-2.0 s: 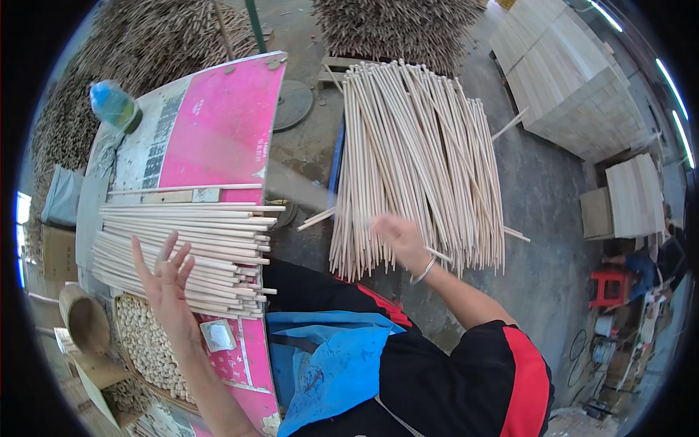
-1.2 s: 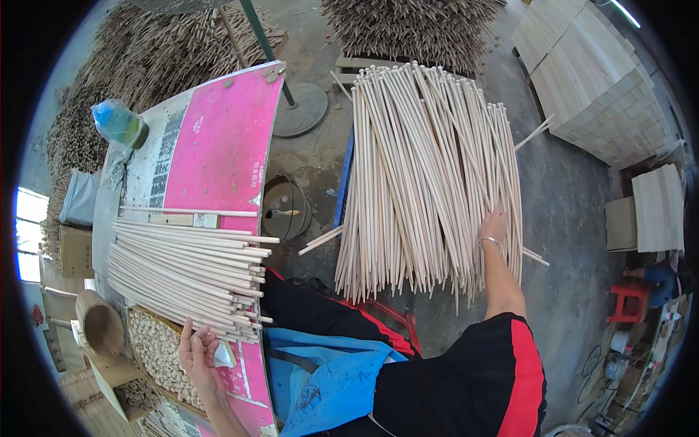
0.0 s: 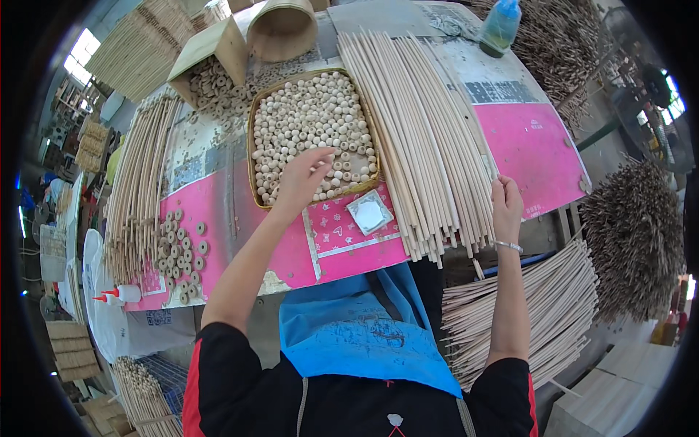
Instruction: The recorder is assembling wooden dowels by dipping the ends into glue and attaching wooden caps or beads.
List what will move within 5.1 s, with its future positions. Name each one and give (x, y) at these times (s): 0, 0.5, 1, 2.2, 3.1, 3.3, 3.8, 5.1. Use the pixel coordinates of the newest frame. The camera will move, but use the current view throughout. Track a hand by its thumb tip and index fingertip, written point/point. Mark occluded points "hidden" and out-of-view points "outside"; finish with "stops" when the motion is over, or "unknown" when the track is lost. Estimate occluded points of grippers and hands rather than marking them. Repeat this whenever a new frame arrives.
long wooden dowel: (472, 131) (499, 125) (487, 136) (498, 208) (456, 272) (465, 280) (570, 355) hidden
round wooden bead: hidden hidden (349, 216) (365, 225) (346, 156) (400, 153) (612, 309) hidden
left hand: (327, 166)/(333, 152) (346, 156)/(348, 150) (348, 221)/(352, 210) (362, 228)/(366, 216) (346, 144)/(360, 144) (407, 146)/(416, 143) (410, 217)/(420, 204) (351, 170)/(353, 164)
right hand: (498, 182)/(497, 179) (390, 192)/(394, 190) (387, 197)/(390, 196) (410, 217)/(404, 218) (480, 310)/(485, 303) (474, 324)/(473, 321) (544, 373)/(546, 376) (429, 201)/(430, 202)

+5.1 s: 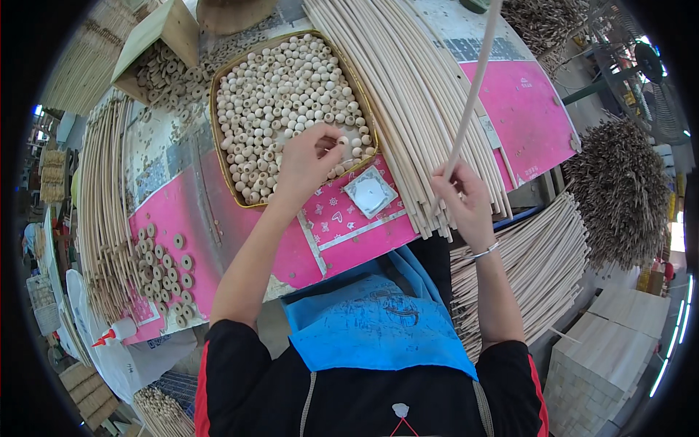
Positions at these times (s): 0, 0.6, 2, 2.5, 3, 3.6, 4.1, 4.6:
long wooden dowel: (472, 101) (493, 103) (523, 190) (514, 230) (467, 238) (541, 281) hidden hidden
round wooden bead: (343, 141) (352, 211) (370, 206) (376, 179) (328, 120) hidden hidden hidden
left hand: (340, 148)/(341, 140) (349, 212)/(355, 200) (368, 207)/(367, 200) (388, 187)/(383, 165) (330, 120)/(337, 106) (473, 184)/(472, 156) (374, 186)/(380, 168) (312, 141)/(314, 125)
right hand: (438, 177)/(437, 177) (381, 188)/(383, 183) (432, 197)/(426, 192) (444, 202)/(434, 195) (494, 276)/(501, 269) (516, 314)/(513, 310) (538, 231)/(542, 222) (465, 159)/(466, 155)

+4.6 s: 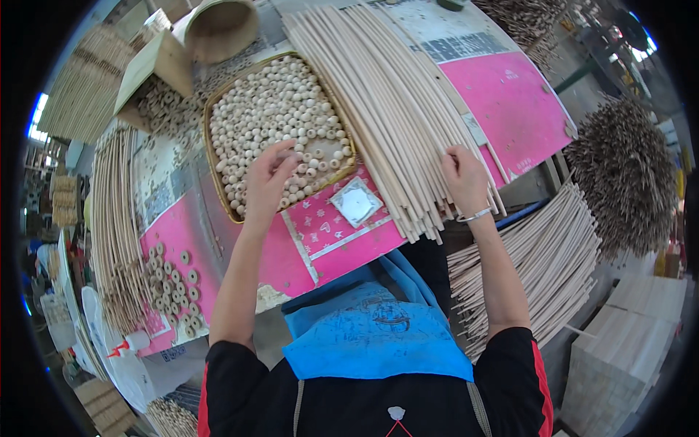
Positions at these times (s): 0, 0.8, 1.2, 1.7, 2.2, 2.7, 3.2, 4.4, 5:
long wooden dowel: hidden (462, 68) (481, 100) (496, 150) (499, 186) (498, 197) (462, 232) hidden hidden
round wooden bead: hidden (325, 177) (333, 209) (349, 205) (349, 209) (343, 212) (302, 163) hidden hidden
left hand: (294, 158)/(295, 143) (321, 181)/(325, 174) (333, 215)/(336, 201) (349, 210)/(349, 200) (350, 213)/(352, 205) (348, 216)/(348, 202) (312, 166)/(312, 142) (390, 195)/(398, 180) (298, 159)/(304, 143)
right hand: (448, 158)/(449, 154) (365, 185)/(370, 180) (369, 182)/(373, 175) (395, 181)/(392, 178) (383, 201)/(382, 197) (399, 206)/(396, 201) (478, 248)/(497, 230) (570, 271)/(576, 267) (454, 161)/(461, 159)

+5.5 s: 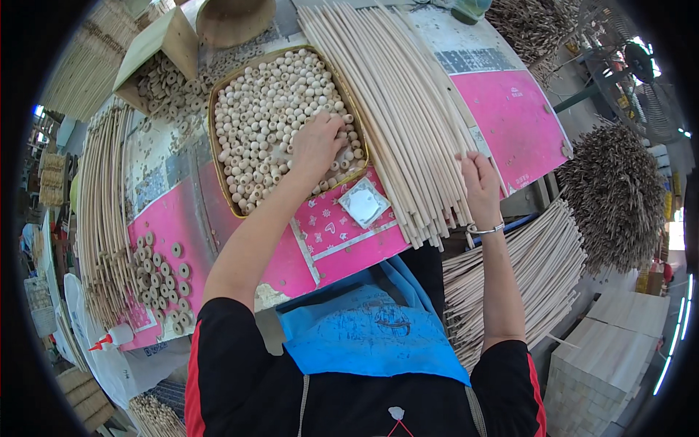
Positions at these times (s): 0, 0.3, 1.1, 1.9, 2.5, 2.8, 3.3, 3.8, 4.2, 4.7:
long wooden dowel: (446, 109) (448, 104) (506, 128) (507, 179) (499, 225) (472, 243) (539, 274) hidden hidden hidden
round wooden bead: hidden (341, 140) (347, 211) (360, 214) (342, 187) (318, 146) hidden hidden hidden hidden
left hand: (342, 140)/(339, 130) (339, 146)/(340, 137) (347, 214)/(350, 205) (355, 216)/(362, 206) (356, 189)/(355, 168) (328, 145)/(333, 126) (475, 177)/(469, 141) (349, 161)/(354, 145) (302, 152)/(306, 137) (346, 164)/(339, 157)
right hand: (466, 160)/(461, 157) (406, 177)/(410, 176) (391, 186)/(392, 184) (401, 200)/(396, 198) (408, 236)/(402, 232) (502, 272)/(510, 261) (510, 304)/(507, 301) (551, 255)/(556, 248) (481, 177)/(483, 177) (422, 180)/(422, 178)

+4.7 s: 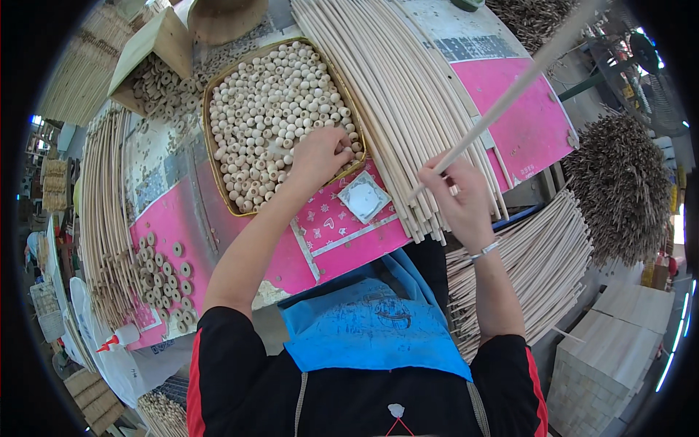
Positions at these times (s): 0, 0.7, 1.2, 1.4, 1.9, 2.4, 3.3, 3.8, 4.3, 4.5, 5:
long wooden dowel: (506, 101) (496, 109) (517, 157) (516, 162) (517, 187) (503, 228) (533, 255) hidden hidden hidden hidden
round wooden bead: hidden (344, 207) (358, 200) (360, 203) (360, 206) (363, 190) hidden hidden hidden hidden hidden
long wooden dowel: hidden hidden hidden hidden hidden hidden hidden hidden hidden (467, 116) (474, 82)
left hand: (348, 156)/(340, 149) (343, 211)/(347, 200) (354, 202)/(358, 194) (360, 206)/(362, 193) (358, 211)/(362, 196) (380, 193)/(377, 167) (459, 179)/(455, 142) (390, 202)/(400, 185) (304, 167)/(313, 147) (312, 134)/(316, 118) (330, 127)/(329, 120)
right hand: (424, 174)/(425, 171) (380, 179)/(383, 178) (417, 174)/(407, 177) (408, 181)/(399, 182) (399, 199)/(395, 197) (420, 202)/(407, 194) (504, 300)/(500, 296) (550, 258)/(555, 251) (479, 169)/(491, 162) (486, 170)/(492, 167) (460, 153)/(455, 153)

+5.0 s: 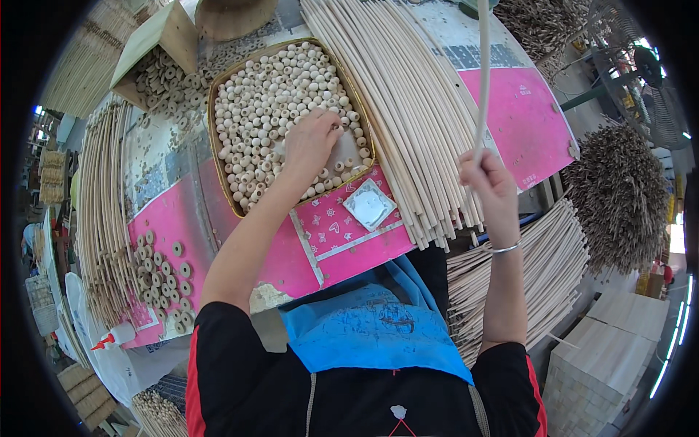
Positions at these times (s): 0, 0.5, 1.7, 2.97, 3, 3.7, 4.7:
long wooden dowel: (484, 93) (500, 113) (523, 180) (474, 249) (475, 250) hidden hidden
round wooden bead: hidden (348, 216) (368, 212) (344, 138) (356, 134) hidden hidden
left hand: (336, 131)/(336, 123) (350, 222)/(351, 209) (370, 216)/(370, 209) (349, 124)/(358, 129) (355, 118)/(365, 130) (392, 193)/(401, 178) (328, 133)/(322, 125)
right hand: (467, 163)/(462, 162) (380, 189)/(381, 186) (419, 197)/(410, 195) (493, 279)/(497, 273) (490, 281)/(492, 277) (558, 267)/(565, 262) (451, 174)/(449, 173)

